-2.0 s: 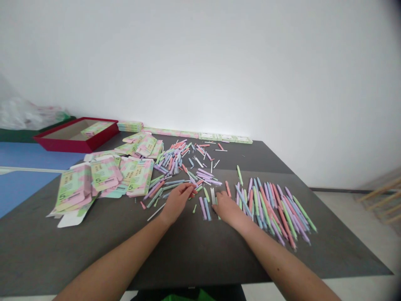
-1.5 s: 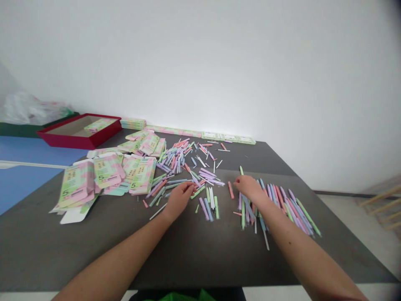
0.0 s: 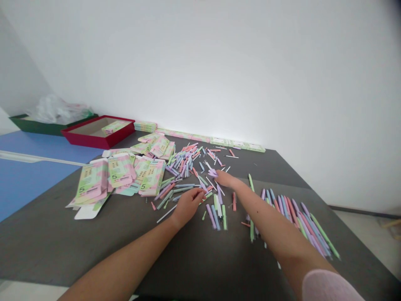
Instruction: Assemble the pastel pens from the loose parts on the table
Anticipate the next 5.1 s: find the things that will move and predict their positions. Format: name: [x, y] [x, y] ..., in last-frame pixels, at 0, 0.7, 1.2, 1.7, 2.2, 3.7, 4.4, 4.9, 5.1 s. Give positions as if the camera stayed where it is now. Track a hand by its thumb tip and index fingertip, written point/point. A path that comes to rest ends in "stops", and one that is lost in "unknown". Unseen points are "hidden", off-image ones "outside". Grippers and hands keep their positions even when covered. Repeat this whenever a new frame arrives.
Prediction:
purple pen barrel: hidden hidden [218, 184] [213, 199] [208, 198] [210, 199] [208, 198] [208, 199] [203, 192]
purple pen barrel: hidden hidden hidden hidden hidden [230, 203] [234, 215] stops
purple pen barrel: hidden hidden hidden hidden [222, 195] [222, 195] [222, 195] [219, 194] [213, 220]
left hand: [204, 193]/[207, 194] [204, 193]/[207, 195] [205, 194]/[208, 194] [213, 200]/[215, 202] [206, 191]/[208, 194] [210, 195]/[213, 196] [209, 193]/[210, 196] [207, 192]/[208, 194] [201, 186]/[202, 188]

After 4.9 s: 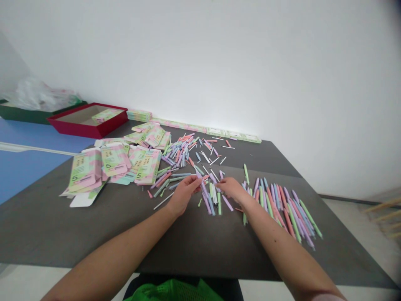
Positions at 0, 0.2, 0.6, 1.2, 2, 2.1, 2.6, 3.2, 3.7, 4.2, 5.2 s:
purple pen barrel: [203, 186] [198, 181] [198, 180] [200, 182] [199, 180] [201, 181] [212, 201] [208, 193] [208, 185] [239, 176] [243, 174]
purple pen barrel: [214, 181] [207, 206] [197, 218] stops
white ink refill: hidden hidden hidden [207, 172] [213, 171] [218, 170] [235, 178] [239, 181] [244, 184] [248, 185] [250, 184]
left hand: [203, 180]/[203, 182] [196, 174]/[197, 176] [196, 174]/[196, 176] [198, 176]/[198, 178] [197, 176]/[199, 177] [202, 182]/[201, 180] [212, 205]/[216, 200] [210, 197]/[212, 193] [214, 190]/[213, 190] [217, 173]/[216, 172] [213, 158]/[212, 155]
right hand: [216, 185]/[218, 189] [207, 207]/[210, 211] [201, 218]/[206, 218] [211, 172]/[211, 174] [214, 169]/[214, 176] [218, 170]/[218, 177] [232, 180]/[230, 182] [235, 183]/[233, 185] [238, 187]/[232, 187] [239, 181]/[235, 192] [243, 179]/[239, 189]

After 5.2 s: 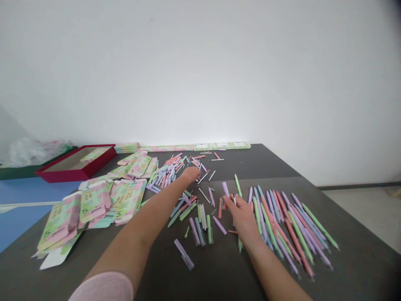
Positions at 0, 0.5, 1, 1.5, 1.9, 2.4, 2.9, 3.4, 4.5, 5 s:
purple pen barrel: [226, 191] [230, 190] [226, 196] [229, 200] [222, 206] [222, 207] [222, 208] [220, 203] [226, 197] [219, 204]
white ink refill: [235, 201] [236, 200] [231, 205] [236, 209] [231, 212] [230, 212] [230, 212] [228, 211] [232, 206] hidden
small purple pen clicker: hidden [203, 168] [215, 199] [210, 203] [213, 213] [213, 215] [215, 217] [213, 215] [204, 205] [203, 186]
left hand: [202, 176]/[201, 173] [210, 173]/[209, 170] [217, 199]/[219, 204] [208, 206]/[212, 203] [209, 215]/[215, 210] [209, 215]/[214, 211] [211, 220]/[217, 219] [213, 217]/[217, 216] [206, 209]/[211, 209] [207, 192]/[209, 189]
right hand: [227, 197]/[225, 209] [228, 196]/[225, 205] [218, 202]/[217, 209] [219, 209]/[219, 218] [215, 217]/[216, 227] [215, 220]/[218, 229] [215, 221]/[223, 230] [215, 211]/[214, 223] [223, 202]/[216, 212] [215, 212]/[211, 218]

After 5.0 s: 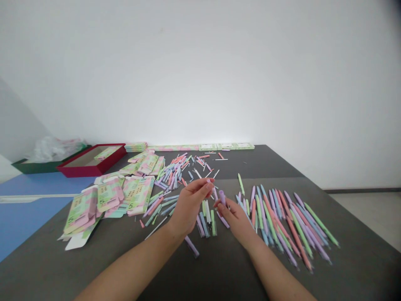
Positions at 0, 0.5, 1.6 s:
purple pen barrel: [222, 198] [219, 200] [215, 203]
right hand: [219, 205]/[215, 211] [216, 206]/[215, 212] [226, 197]/[216, 196]

